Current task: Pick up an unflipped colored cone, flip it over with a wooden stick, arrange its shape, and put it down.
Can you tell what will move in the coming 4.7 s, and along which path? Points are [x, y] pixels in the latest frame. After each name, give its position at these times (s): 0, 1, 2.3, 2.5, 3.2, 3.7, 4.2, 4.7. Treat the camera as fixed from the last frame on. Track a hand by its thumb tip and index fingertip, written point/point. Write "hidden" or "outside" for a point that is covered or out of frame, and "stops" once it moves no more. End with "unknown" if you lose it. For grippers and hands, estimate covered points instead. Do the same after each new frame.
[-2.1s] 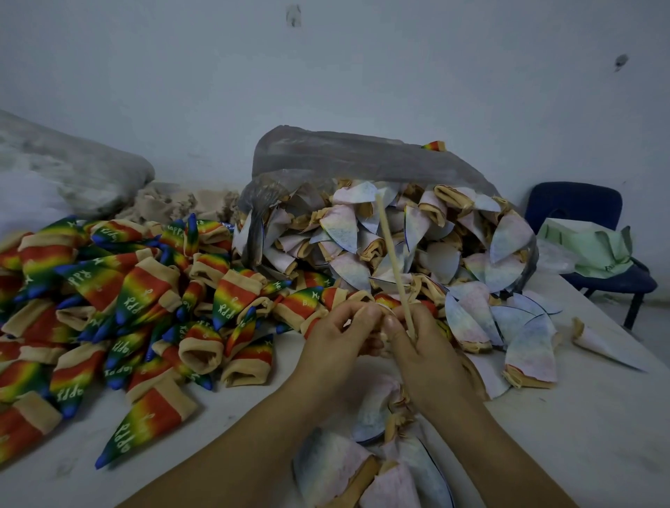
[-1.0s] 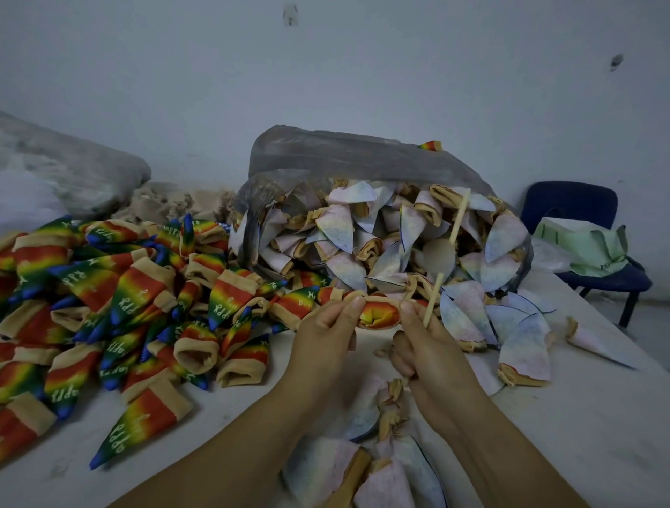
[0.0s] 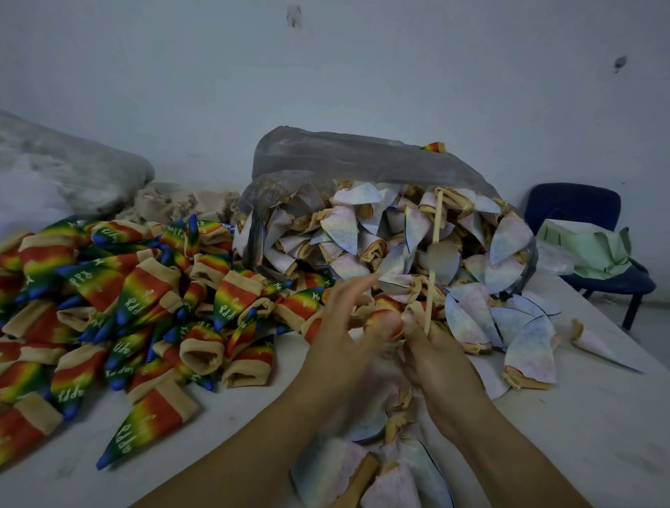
wooden stick: [432, 270] [358, 330] [371, 328] [371, 334] [348, 342] [355, 342] [351, 339] [362, 329]
rainbow fabric cone: [385, 317] [305, 307] [319, 306] [303, 302] [300, 305] [313, 308] [310, 309] [316, 298]
left hand: [399, 313]/[389, 278] [310, 282]/[323, 283] [317, 270]/[337, 277] [324, 276]/[312, 307] [322, 297]/[326, 325] [326, 297]/[329, 327] [328, 302]/[337, 324] [337, 297]/[348, 317]
right hand: [404, 309]/[387, 325] [383, 341]/[393, 358] [389, 340]/[394, 359] [381, 349]/[402, 368] [355, 347]/[360, 369] [368, 350]/[382, 375] [358, 343]/[366, 367] [375, 341]/[377, 362]

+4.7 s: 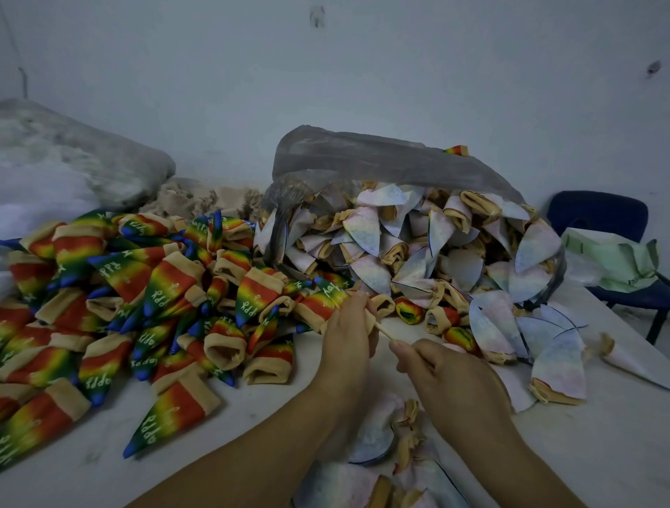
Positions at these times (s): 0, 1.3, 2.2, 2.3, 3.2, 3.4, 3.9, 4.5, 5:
wooden stick: [386, 333] [418, 329] [422, 327] [422, 326] [413, 324] [410, 325] [406, 322] [406, 324] [406, 335]
rainbow fabric cone: [339, 300] [356, 313] [357, 314] [358, 314] [352, 308] [349, 307] [332, 301] [337, 300] [351, 310]
left hand: [360, 299]/[372, 320] [354, 296]/[371, 287] [373, 309]/[389, 312] [372, 311]/[387, 312] [361, 297]/[389, 332] [355, 297]/[390, 322] [345, 290]/[375, 312] [354, 292]/[367, 326] [369, 301]/[386, 332]
right hand: [401, 346]/[400, 368] [432, 341]/[432, 353] [434, 337]/[432, 343] [436, 337]/[437, 343] [432, 335]/[437, 350] [431, 337]/[434, 346] [435, 336]/[439, 354] [429, 334]/[439, 362] [421, 340]/[420, 353]

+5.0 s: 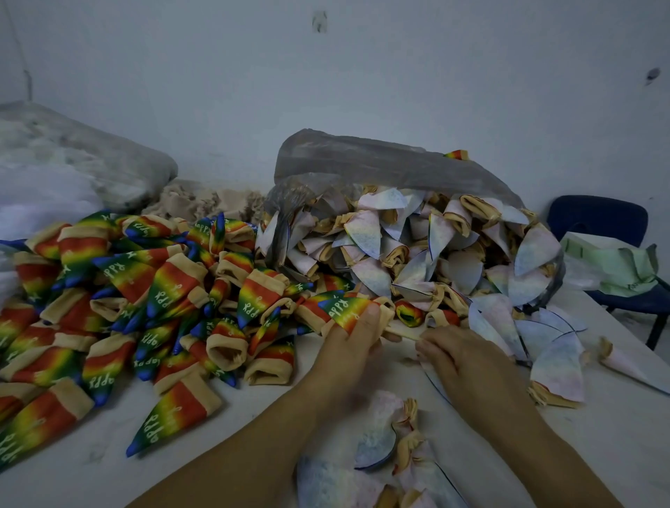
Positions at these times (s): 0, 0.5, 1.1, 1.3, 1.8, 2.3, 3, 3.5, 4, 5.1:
wooden stick: [406, 336] [403, 333] [403, 328] [412, 315] [419, 307] [420, 306] [427, 305] [427, 304] [426, 304] [444, 292]
rainbow fabric cone: [352, 312] [358, 310] [333, 299] [251, 254] stops
rolled-up rainbow cone: hidden hidden hidden [339, 330] [353, 345] [359, 338] [355, 325] [352, 315] stops
left hand: [370, 303]/[387, 333] [371, 303]/[392, 347] [328, 285]/[369, 320] [269, 257]/[304, 260] [358, 342]/[362, 302] [371, 337]/[363, 317] [391, 301]/[391, 292] [391, 286]/[380, 280] [375, 288]/[376, 277] [404, 329]/[415, 318]
right hand: [421, 342]/[419, 355] [417, 342]/[422, 360] [425, 342]/[425, 355] [438, 337]/[439, 358] [444, 335]/[435, 359] [444, 336]/[435, 359] [447, 334]/[434, 358] [449, 333]/[436, 358] [448, 333]/[436, 356] [428, 329]/[427, 338]

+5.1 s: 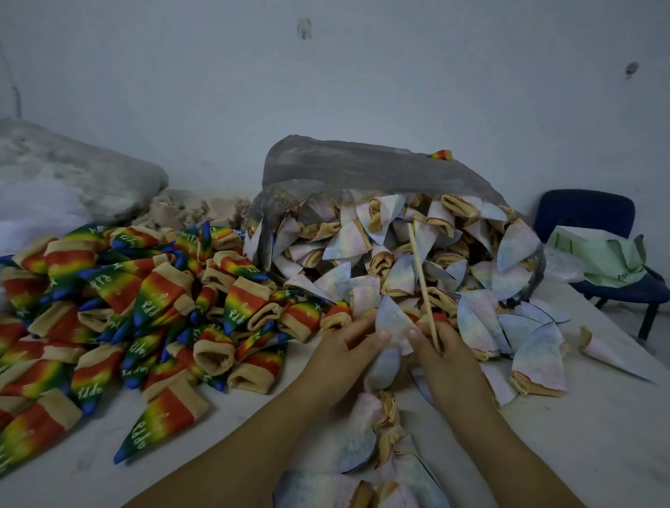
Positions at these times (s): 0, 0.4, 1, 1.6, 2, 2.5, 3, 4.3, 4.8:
wooden stick: [424, 290] [419, 289] [382, 304] [388, 284] [398, 283] [398, 276] [410, 270] [395, 278] [395, 279]
rainbow fabric cone: [394, 323] [391, 319] [386, 320] [384, 321] [391, 312] [396, 323] [396, 325] [373, 322] [375, 323]
left hand: [385, 327]/[396, 317] [380, 325]/[393, 336] [376, 313]/[395, 326] [379, 325]/[394, 332] [380, 322]/[392, 332] [384, 322]/[394, 321] [390, 305]/[408, 317] [365, 304]/[371, 304] [369, 307]/[374, 309]
right hand: [409, 326]/[409, 335] [409, 324]/[405, 353] [393, 332]/[388, 317] [394, 323]/[399, 345] [401, 322]/[398, 335] [412, 313]/[415, 318] [407, 307]/[403, 323] [388, 322]/[389, 338] [380, 320]/[379, 315]

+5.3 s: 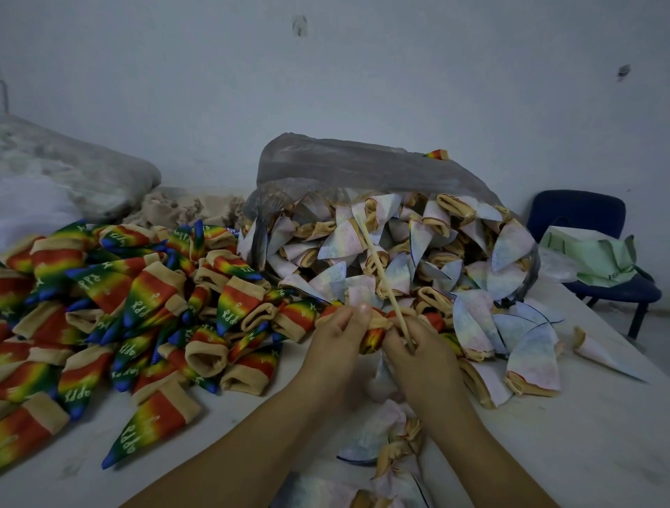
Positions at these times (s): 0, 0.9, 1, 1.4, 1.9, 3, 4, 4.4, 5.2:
wooden stick: [385, 283] [423, 275] [414, 279] [393, 282] [427, 284] [436, 276] [429, 313] [421, 316] [365, 331]
rainbow fabric cone: [374, 331] [384, 322] [379, 326] [372, 320] [373, 324] [384, 330] [377, 329] [389, 328] [316, 313]
left hand: [362, 303]/[378, 321] [366, 321]/[380, 316] [361, 317]/[374, 318] [358, 308]/[370, 308] [358, 311]/[374, 303] [372, 321]/[380, 313] [366, 312]/[382, 311] [412, 347]/[412, 307] [298, 283]/[330, 294]
right hand: [387, 329]/[390, 344] [402, 319]/[394, 321] [396, 322]/[390, 326] [392, 322]/[389, 335] [396, 323]/[386, 329] [404, 316]/[393, 318] [400, 324]/[398, 330] [396, 338]/[388, 337] [392, 342]/[412, 371]

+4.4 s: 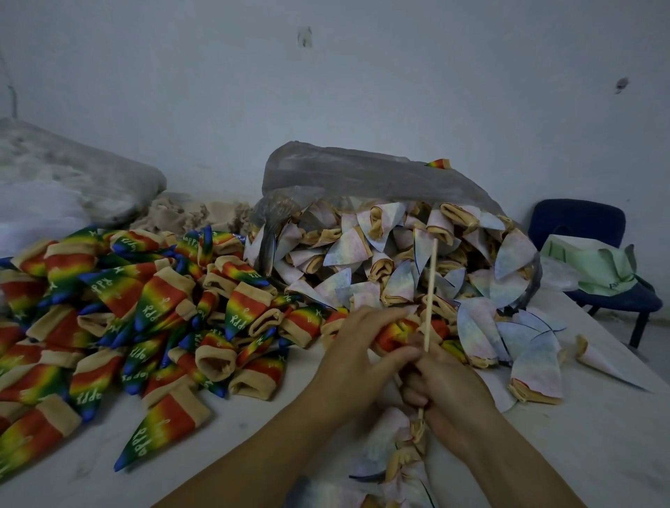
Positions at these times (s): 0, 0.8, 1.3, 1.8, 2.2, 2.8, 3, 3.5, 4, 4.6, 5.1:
wooden stick: [427, 323] [372, 337] [367, 341] [367, 338] [362, 345] [381, 331] [385, 330] [381, 332] [375, 336] [373, 343] [379, 338]
rainbow fabric cone: [396, 334] [323, 318] [325, 323] [322, 311] [324, 316] [337, 311] [336, 308] [332, 306] [331, 308] [321, 313] [331, 308]
left hand: [419, 353]/[419, 313] [306, 289]/[337, 300] [338, 295]/[333, 312] [330, 292]/[341, 297] [332, 297]/[347, 317] [338, 297]/[359, 315] [341, 295]/[359, 325] [338, 296]/[349, 338] [344, 305]/[351, 352] [342, 300]/[338, 356] [357, 305]/[352, 355]
right hand: [402, 344]/[395, 343] [399, 348]/[418, 377] [384, 353]/[397, 375] [382, 349]/[387, 364] [373, 356]/[385, 377] [406, 342]/[407, 355] [409, 341]/[416, 361] [401, 349]/[410, 362] [388, 346]/[386, 360] [388, 352]/[391, 369] [393, 346]/[383, 348]

